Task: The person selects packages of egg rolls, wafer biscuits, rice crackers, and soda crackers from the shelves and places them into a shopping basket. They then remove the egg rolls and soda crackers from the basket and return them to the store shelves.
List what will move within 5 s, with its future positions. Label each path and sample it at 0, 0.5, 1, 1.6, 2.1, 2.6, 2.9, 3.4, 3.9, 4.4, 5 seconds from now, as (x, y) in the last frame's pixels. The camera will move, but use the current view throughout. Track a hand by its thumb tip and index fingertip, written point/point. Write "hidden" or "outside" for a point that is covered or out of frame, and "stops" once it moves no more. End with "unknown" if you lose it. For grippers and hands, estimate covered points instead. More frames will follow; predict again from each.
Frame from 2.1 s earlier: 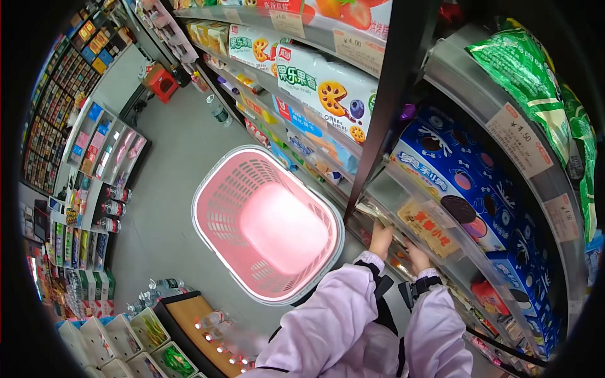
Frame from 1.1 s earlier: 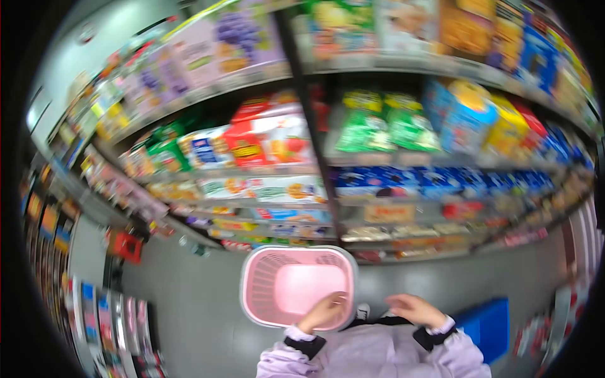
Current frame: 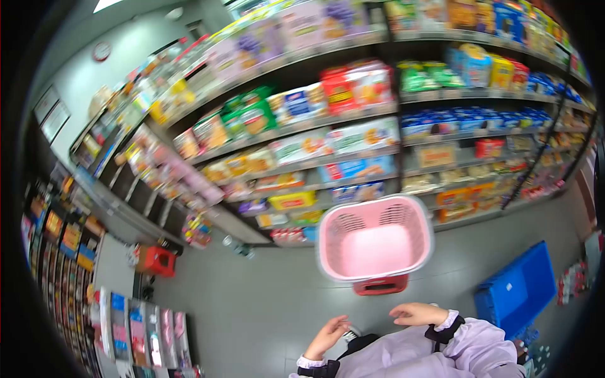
white and yellow egg roll pack: (272, 219) (272, 219) (272, 219) (272, 219) (272, 219) (272, 219) (272, 222) (270, 223) (248, 249) (235, 239) (313, 234)
left hand: (344, 326)/(346, 317) (250, 332)/(254, 325) (228, 271)/(233, 269) (217, 236)/(223, 235) (226, 236)/(231, 236) (257, 227)/(258, 225) (262, 218)/(262, 215) (260, 220)/(261, 219) (236, 247)/(239, 246) (216, 235)/(221, 235) (278, 231)/(287, 231)
right hand: (395, 323)/(391, 315) (283, 322)/(283, 316) (254, 254)/(255, 252) (236, 230)/(240, 228) (238, 242)/(241, 241) (276, 229)/(281, 226) (279, 220)/(287, 215) (275, 221)/(281, 218) (253, 248)/(259, 246) (227, 240)/(233, 243) (322, 238)/(330, 235)

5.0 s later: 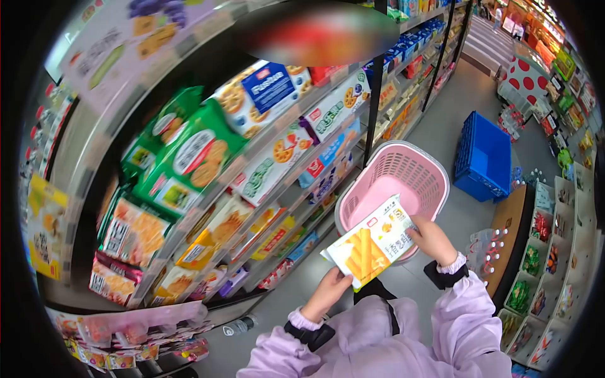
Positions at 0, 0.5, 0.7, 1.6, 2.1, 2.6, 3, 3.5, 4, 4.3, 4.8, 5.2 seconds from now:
white and yellow egg roll pack: (372, 243) (391, 213) (387, 221) stops
white and yellow egg roll pack: hidden hidden hidden hidden hidden hidden (247, 270) (247, 270) (251, 272) (253, 272) (277, 300) (301, 306)
left hand: (354, 277)/(354, 267) (385, 222)/(386, 223) (382, 226)/(380, 231) (379, 210)/(378, 211) (305, 310)/(303, 303) (269, 338)/(271, 333) (273, 313)/(274, 308) (247, 281)/(242, 277) (238, 275)/(235, 273) (241, 278)/(239, 276) (271, 322)/(272, 322) (285, 332)/(283, 322)
right hand: (409, 233)/(410, 223) (408, 191)/(405, 185) (402, 199)/(400, 196) (387, 209)/(383, 199) (336, 293)/(329, 283) (291, 330)/(290, 324) (296, 311)/(295, 305) (267, 273)/(264, 264) (256, 259)/(255, 256) (261, 265)/(261, 261) (289, 299)/(287, 292) (329, 311)/(324, 292)

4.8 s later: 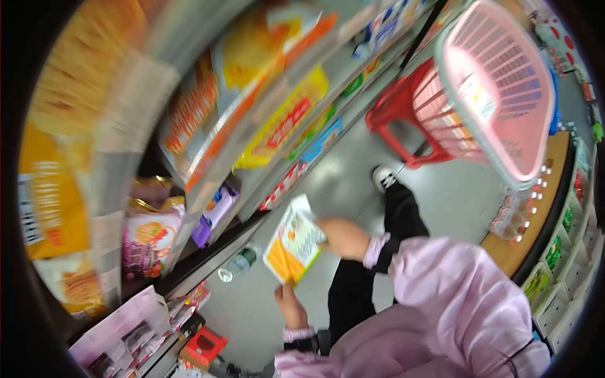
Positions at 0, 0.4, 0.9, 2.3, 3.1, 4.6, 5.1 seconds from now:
white and yellow egg roll pack: (295, 242) (392, 306) (528, 73) (462, 105) stops
green and yellow egg roll pack: (312, 132) (312, 132) hidden hidden (305, 135) (472, 117) (477, 117)
left hand: (288, 283)/(289, 281) (350, 369)/(339, 341) (538, 116)/(520, 97) (335, 214)/(334, 201) (296, 151)/(288, 148) (496, 110)/(490, 106) (332, 211)/(333, 200)
right hand: (320, 244)/(316, 229) (472, 318)/(476, 277) (552, 78)/(547, 63) (378, 170)/(371, 146) (336, 121)/(334, 102) (515, 86)/(513, 77) (409, 171)/(399, 144)

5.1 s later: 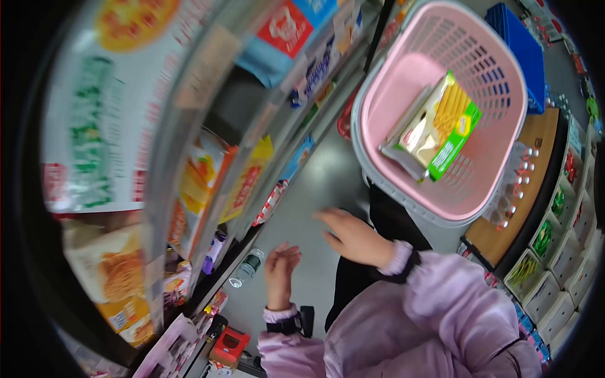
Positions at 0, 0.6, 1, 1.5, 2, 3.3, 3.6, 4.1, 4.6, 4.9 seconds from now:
green and yellow egg roll pack: hidden hidden hidden (304, 229) (436, 173) (455, 129) stops
green pineapple cake pack: (315, 105) (315, 105) (315, 105) (315, 105) (315, 105) (315, 105) (315, 105) (308, 115) (315, 203) (352, 245)
left hand: (285, 254)/(288, 243) (248, 181)/(242, 178) (246, 181)/(240, 178) (289, 268)/(292, 268) (418, 311)/(401, 267) (306, 192)/(302, 184) (303, 141)/(285, 135) (299, 125)/(293, 121) (307, 230)/(308, 224) (324, 290)/(325, 274)
right hand: (329, 233)/(320, 211) (266, 146)/(264, 137) (269, 139)/(268, 136) (329, 228)/(330, 217) (517, 180)/(516, 155) (326, 186)/(329, 163) (326, 127)/(334, 108) (324, 100)/(325, 84) (335, 201)/(331, 179) (410, 262)/(414, 215)

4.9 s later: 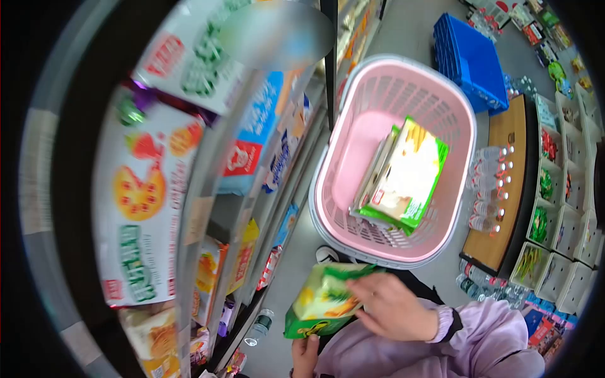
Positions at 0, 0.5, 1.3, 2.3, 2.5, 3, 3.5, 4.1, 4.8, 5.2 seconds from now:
green pineapple cake pack: (326, 301) (386, 129) (365, 159) (358, 161) (358, 161) (358, 161) (358, 161) (358, 161) hidden hidden
green pineapple cake pack: hidden hidden hidden hidden hidden hidden hidden (291, 240) (375, 181) (364, 152)
left hand: (317, 335)/(316, 323) (376, 172)/(388, 172) (343, 170)/(350, 176) (290, 299)/(289, 289) (284, 281)/(279, 274) (280, 226)/(271, 220) (273, 194)/(266, 190) (294, 265)/(282, 255) (376, 267)/(374, 244) (360, 175)/(363, 173)
right hand: (363, 309)/(353, 279) (403, 92)/(394, 79) (366, 140)/(368, 136) (338, 300)/(320, 288) (314, 268)/(304, 255) (297, 210)/(299, 194) (275, 155)/(274, 147) (314, 246)/(313, 227) (440, 167)/(437, 132) (383, 115)/(382, 112)

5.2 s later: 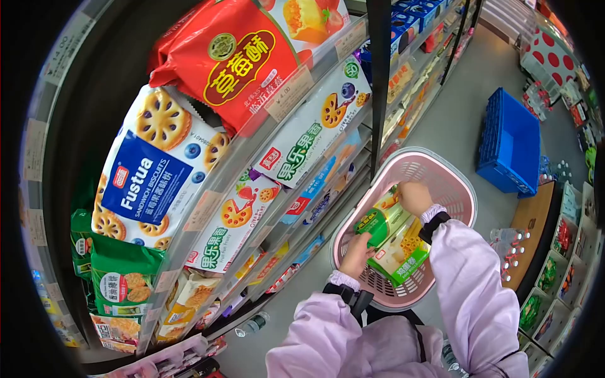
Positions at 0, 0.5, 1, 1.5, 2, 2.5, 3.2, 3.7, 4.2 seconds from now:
left hand: (369, 235)/(372, 234) (363, 248)/(360, 240) (353, 374)/(354, 359) outside (492, 328)/(491, 315) (517, 262)/(514, 251) (500, 126)/(493, 124) (452, 116)/(443, 119) (413, 117)/(405, 122)
right hand: (401, 197)/(402, 193) (401, 216)/(399, 204) (389, 369)/(383, 359) outside (532, 323)/(530, 314) (559, 254)/(555, 246) (542, 127)/(537, 124) (470, 104)/(462, 101) (427, 100)/(420, 89)

